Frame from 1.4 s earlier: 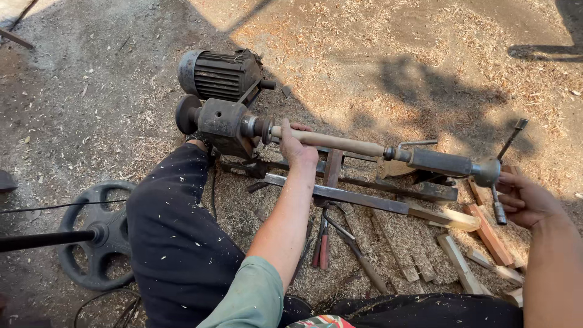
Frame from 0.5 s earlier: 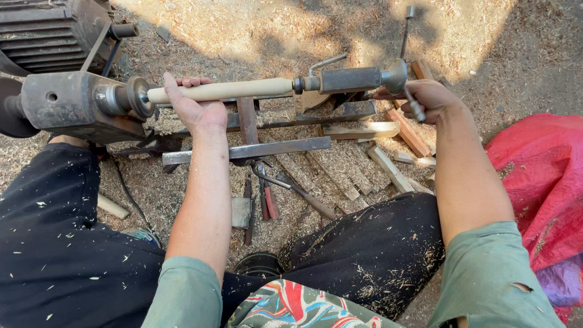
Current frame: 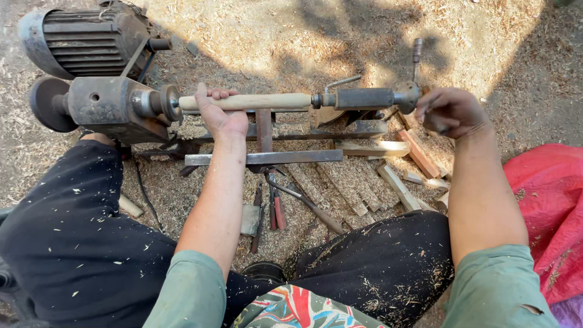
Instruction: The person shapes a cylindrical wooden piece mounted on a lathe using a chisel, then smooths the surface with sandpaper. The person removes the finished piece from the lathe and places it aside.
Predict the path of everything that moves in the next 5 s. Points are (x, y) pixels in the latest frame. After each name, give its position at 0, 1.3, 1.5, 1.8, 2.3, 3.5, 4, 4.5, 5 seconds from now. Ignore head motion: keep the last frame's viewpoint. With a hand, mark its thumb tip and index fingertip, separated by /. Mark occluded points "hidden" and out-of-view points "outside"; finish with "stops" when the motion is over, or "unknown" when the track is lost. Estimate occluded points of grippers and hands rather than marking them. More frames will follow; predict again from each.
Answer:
smooth turned wooden dowel: (246, 101) (245, 105) (246, 99) (202, 107) (58, 222) (49, 216) stops
rough square wooden blank: hidden hidden hidden hidden hidden (387, 109) (261, 102) (256, 95) (255, 95)
metal tailstock handwheel with spokes: (410, 97) (406, 95) (405, 95) (425, 84) stops
left hand: (198, 86)/(207, 100) (259, 99)/(260, 89) (249, 105)/(255, 105) (214, 123)/(197, 109) (68, 209)/(62, 212) (367, 160)/(355, 137) (268, 96)/(269, 84) (255, 87)/(246, 89) (256, 86)/(246, 95)
right hand: (419, 104)/(404, 103) (434, 74)/(421, 66) (420, 108)/(408, 113) (423, 114)/(414, 118) (393, 149)/(393, 150) (385, 148)/(401, 113) (422, 110)/(416, 102) (436, 89)/(422, 100) (419, 95)/(408, 96)

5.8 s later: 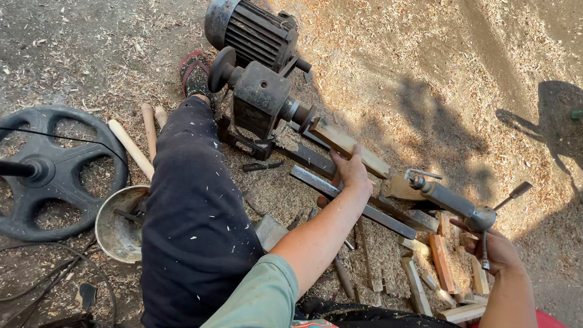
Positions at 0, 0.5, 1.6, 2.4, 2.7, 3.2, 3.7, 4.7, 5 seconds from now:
rough square wooden blank: (351, 148) (354, 147) (387, 164) (386, 166) (387, 164) (391, 162) (386, 163) (391, 165) (403, 176)
metal tailstock handwheel with spokes: (482, 219) (472, 224) (493, 234) (487, 233) (497, 235) (489, 230) (485, 230) (487, 230) (479, 227)
left hand: (357, 145)/(333, 146) (355, 145)/(333, 141) (363, 154)/(355, 148) (363, 154)/(353, 148) (364, 154)/(353, 147) (364, 153)/(356, 148) (361, 155)/(354, 148) (368, 152)/(365, 151) (450, 227)/(438, 217)
right hand: (475, 225)/(464, 219) (470, 232)/(458, 227) (538, 233)/(502, 217) (523, 231)/(490, 224) (550, 233)/(508, 215) (521, 233)/(492, 228) (526, 231)/(490, 226) (530, 247)/(506, 239) (508, 210)/(489, 197)

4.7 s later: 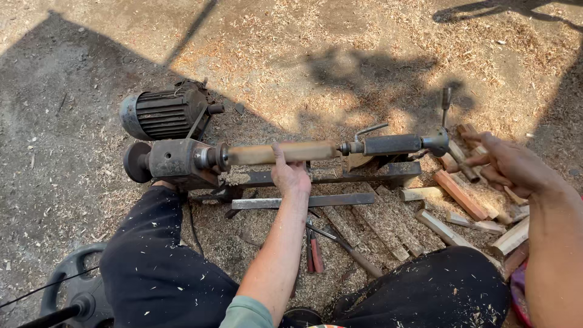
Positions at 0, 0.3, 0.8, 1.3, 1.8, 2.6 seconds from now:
metal tailstock handwheel with spokes: (438, 141) (437, 139) (444, 143) (452, 147) (459, 151) (468, 148)
left hand: (273, 149)/(280, 145) (372, 173)/(370, 164) (417, 147)/(418, 145) (410, 150)/(411, 144) (439, 151)/(441, 143) (439, 148)/(442, 141)
right hand: (486, 134)/(469, 135) (452, 105)/(434, 100) (436, 142)/(430, 149) unknown

